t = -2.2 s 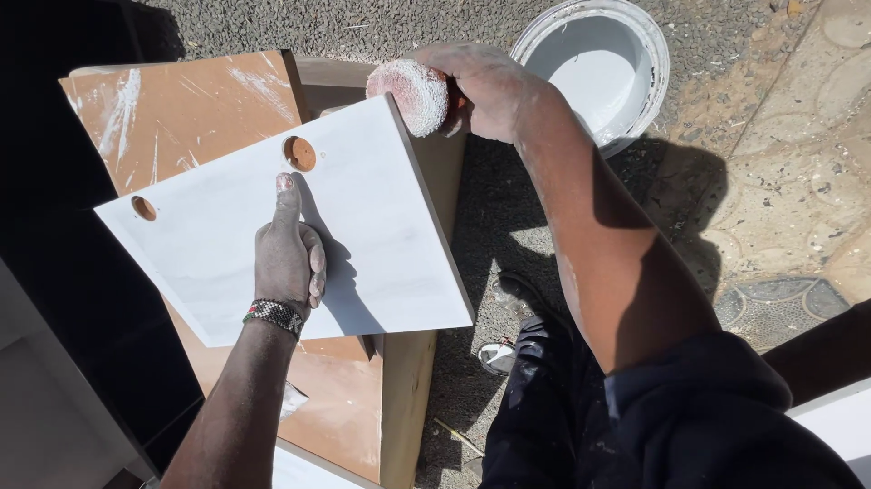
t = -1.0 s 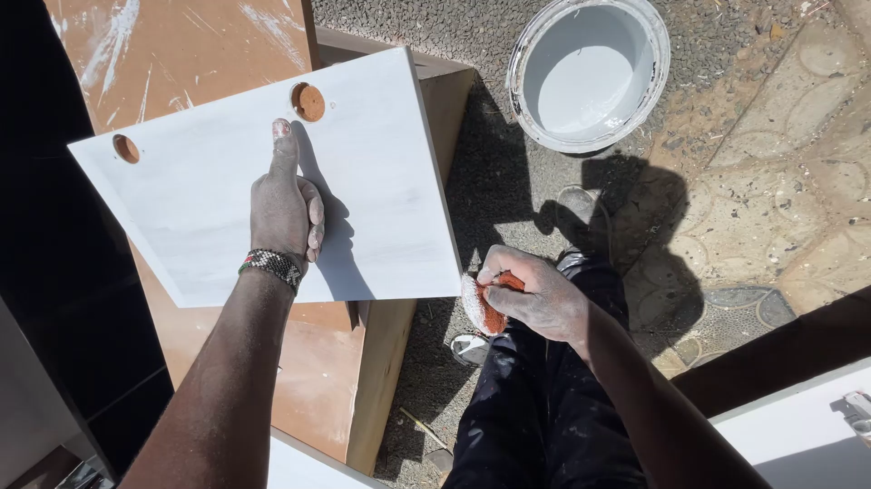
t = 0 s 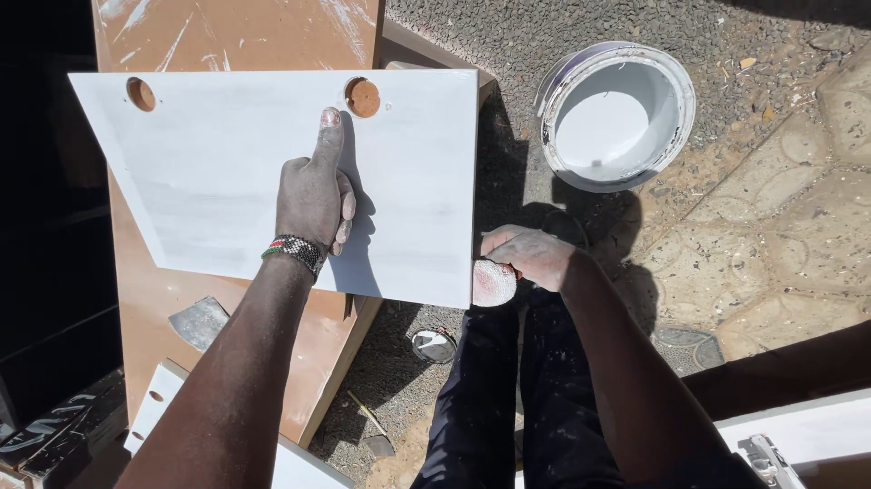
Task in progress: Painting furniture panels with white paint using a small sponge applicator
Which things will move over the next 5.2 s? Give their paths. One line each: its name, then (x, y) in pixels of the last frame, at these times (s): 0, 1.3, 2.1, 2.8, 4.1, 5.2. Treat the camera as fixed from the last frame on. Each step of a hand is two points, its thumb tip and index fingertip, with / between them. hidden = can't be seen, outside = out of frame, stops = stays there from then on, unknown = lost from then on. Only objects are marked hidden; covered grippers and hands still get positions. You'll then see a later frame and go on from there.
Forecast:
white cabinet door panel with two hinge holes: (293, 179) (351, 125) (305, 157) (231, 55) (363, 126) (343, 196)
round orange sponge applicator coated in white paint: (493, 283) (521, 376) (607, 413) (434, 310) (629, 226) (618, 135)
left hand: (328, 112)/(353, 211) (294, 263)/(334, 272) (199, 250)/(240, 207) outside/(161, 121) (413, 141)/(454, 99) (537, 170)/(545, 158)
right hand: (490, 255)/(476, 258) (519, 344)/(498, 335) (626, 382)/(579, 367) (451, 322)/(435, 278) (645, 219)/(636, 201) (633, 121)/(621, 127)

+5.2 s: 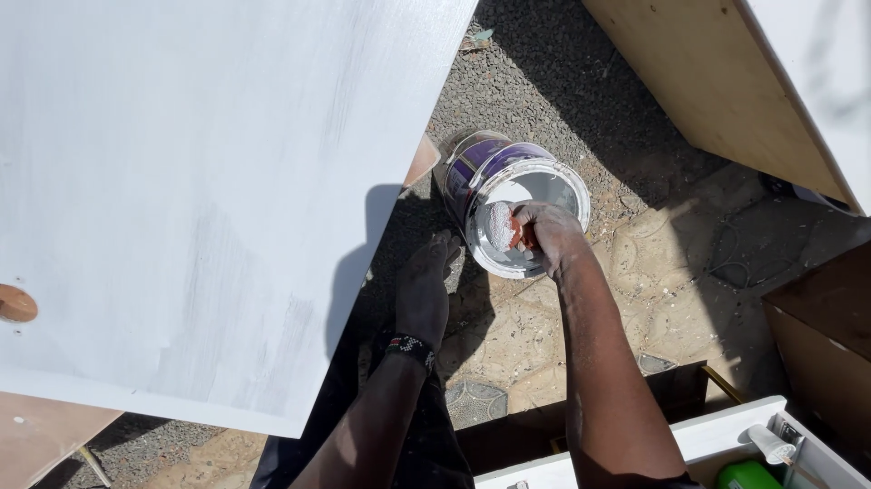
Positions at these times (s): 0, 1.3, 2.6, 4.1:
white cabinet door panel with two hinge holes: (191, 190) (199, 110) (187, 180) (187, 158)
round orange sponge applicator coated in white paint: (506, 228) (505, 237) (470, 168) (538, 99)
left hand: (443, 242)/(449, 230) (388, 234)/(390, 201) (344, 133)/(285, 256) (350, 117)/(291, 248)
right hand: (522, 222)/(511, 222) (528, 210)/(510, 209) (488, 157)/(489, 146) (548, 107)/(552, 87)

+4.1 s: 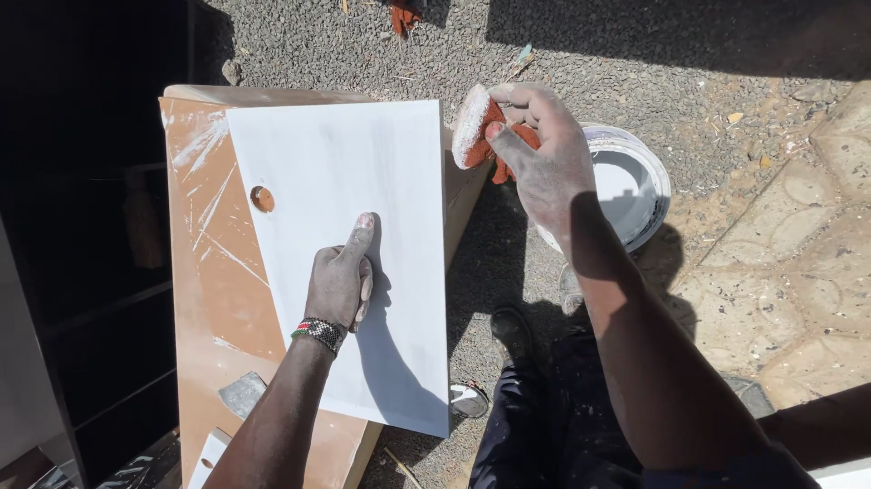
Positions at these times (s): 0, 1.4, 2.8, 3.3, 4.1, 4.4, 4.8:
white cabinet door panel with two hinge holes: (354, 258) (352, 243) (346, 246) (341, 243) (352, 244) (358, 246) (360, 247)
round orange sponge applicator coated in white paint: (480, 129) (469, 348) (458, 361) (470, 398) (456, 332) (451, 243) (447, 449)
left hand: (368, 212)/(367, 295) (361, 205)/(372, 286) (393, 301)/(370, 361) stops
right hand: (485, 132)/(491, 112) (475, 322)/(463, 322) (455, 357)/(444, 352) (465, 400)/(461, 389) (463, 325)/(458, 317) (462, 237)/(462, 228) (452, 435)/(455, 421)

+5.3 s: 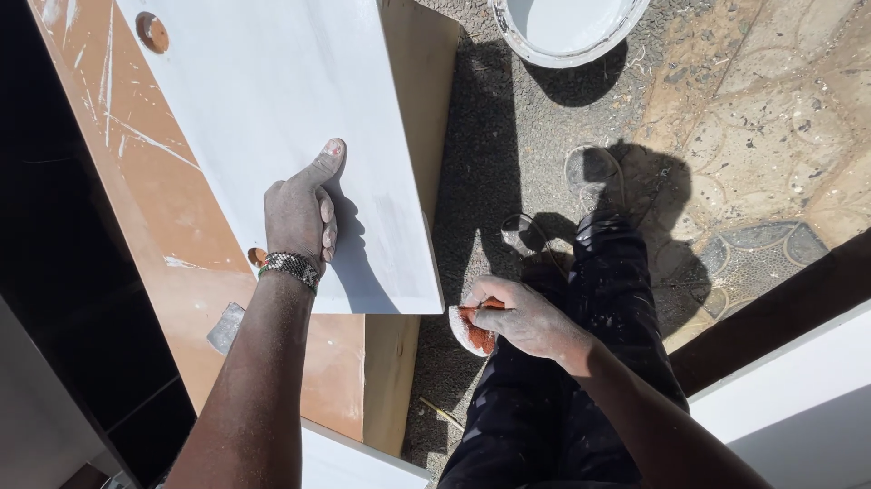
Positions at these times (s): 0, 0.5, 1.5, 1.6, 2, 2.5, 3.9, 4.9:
white cabinet door panel with two hinge holes: (293, 115) (290, 123) (316, 116) (312, 112) (320, 137) stops
round orange sponge applicator coated in white paint: (474, 329) (455, 256) (462, 30) outside outside outside (577, 32) outside
left hand: (338, 144)/(330, 222) (336, 144)/(328, 219) (309, 135)/(325, 219) (298, 131)/(322, 216) (472, 155)/(470, 207) (535, 90)/(545, 98) (527, 85)/(551, 62) (533, 79)/(559, 52)
right hand: (466, 313)/(457, 303) (459, 241)/(446, 233) (465, 44)/outside outside outside outside (580, 7)/(572, 18) outside

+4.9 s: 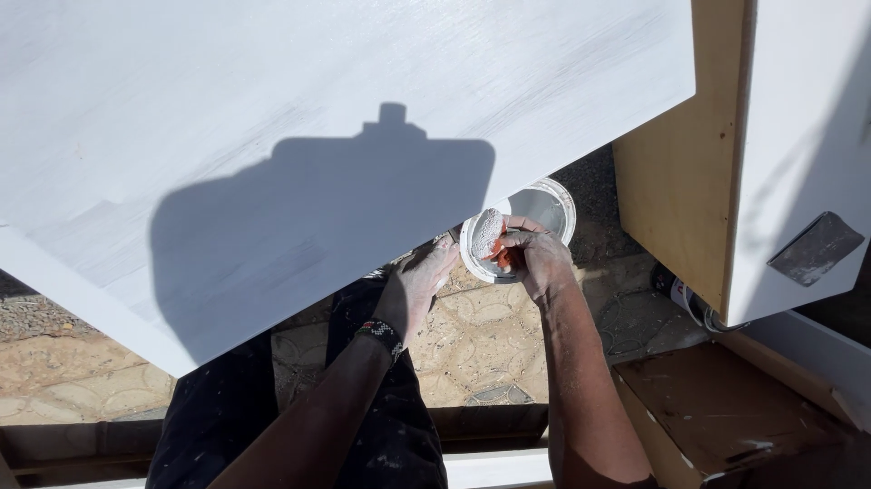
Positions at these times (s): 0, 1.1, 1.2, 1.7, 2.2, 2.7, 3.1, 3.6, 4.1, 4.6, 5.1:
white cabinet door panel with two hinge holes: (286, 102) (286, 102) (302, 62) (310, 67) (321, 64) (316, 51) (318, 65) (310, 39) (314, 40) (287, 74) (287, 74)
round orange sponge applicator coated in white paint: (490, 239) (585, 198) (538, 160) (563, 134) (315, 278) (284, 261) (407, 177) (456, 99) (526, 17) (503, 270) (480, 207)
left hand: (432, 238)/(450, 234) (377, 150)/(358, 255) outside/(293, 145) outside/(260, 58) outside/(264, 47) outside/(265, 44) outside/(255, 41) outside/(255, 41) outside/(239, 54) (421, 229)/(358, 304) (454, 260)/(439, 249)
right hand: (504, 242)/(497, 227) (610, 203)/(568, 181) (552, 164)/(542, 150) (553, 152)/(548, 127) (325, 296)/(315, 266) (312, 280)/(303, 263) (425, 174)/(426, 160) (465, 118)/(466, 109) (524, 48)/(526, 28) (511, 266)/(510, 264) (484, 212)/(490, 195)

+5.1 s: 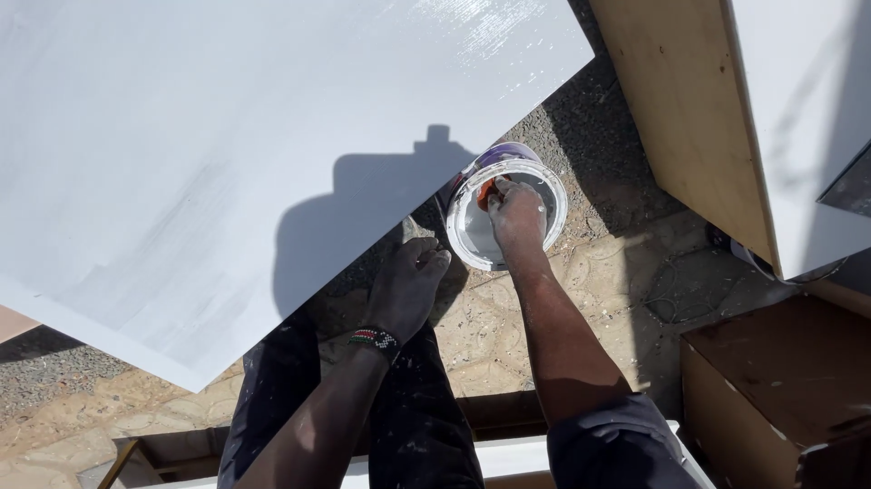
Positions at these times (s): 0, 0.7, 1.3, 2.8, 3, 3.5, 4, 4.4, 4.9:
white cabinet door panel with two hinge holes: (245, 122) (245, 122) (245, 122) (263, 141) (267, 144) (244, 128) (264, 132) (255, 129) (258, 138)
round orange sponge applicator coated in white paint: (489, 194) (481, 223) (497, 228) (282, 129) outside outside (203, 94) outside outside
left hand: (450, 255)/(439, 246) (435, 229)/(433, 219) (436, 246)/(451, 236) (160, 7)/outside (164, 4)/outside outside outside outside outside
right hand: (492, 199)/(497, 181) (492, 222)/(485, 205) (525, 230)/(511, 232) (292, 151)/(293, 146) outside outside (281, 8)/outside outside outside

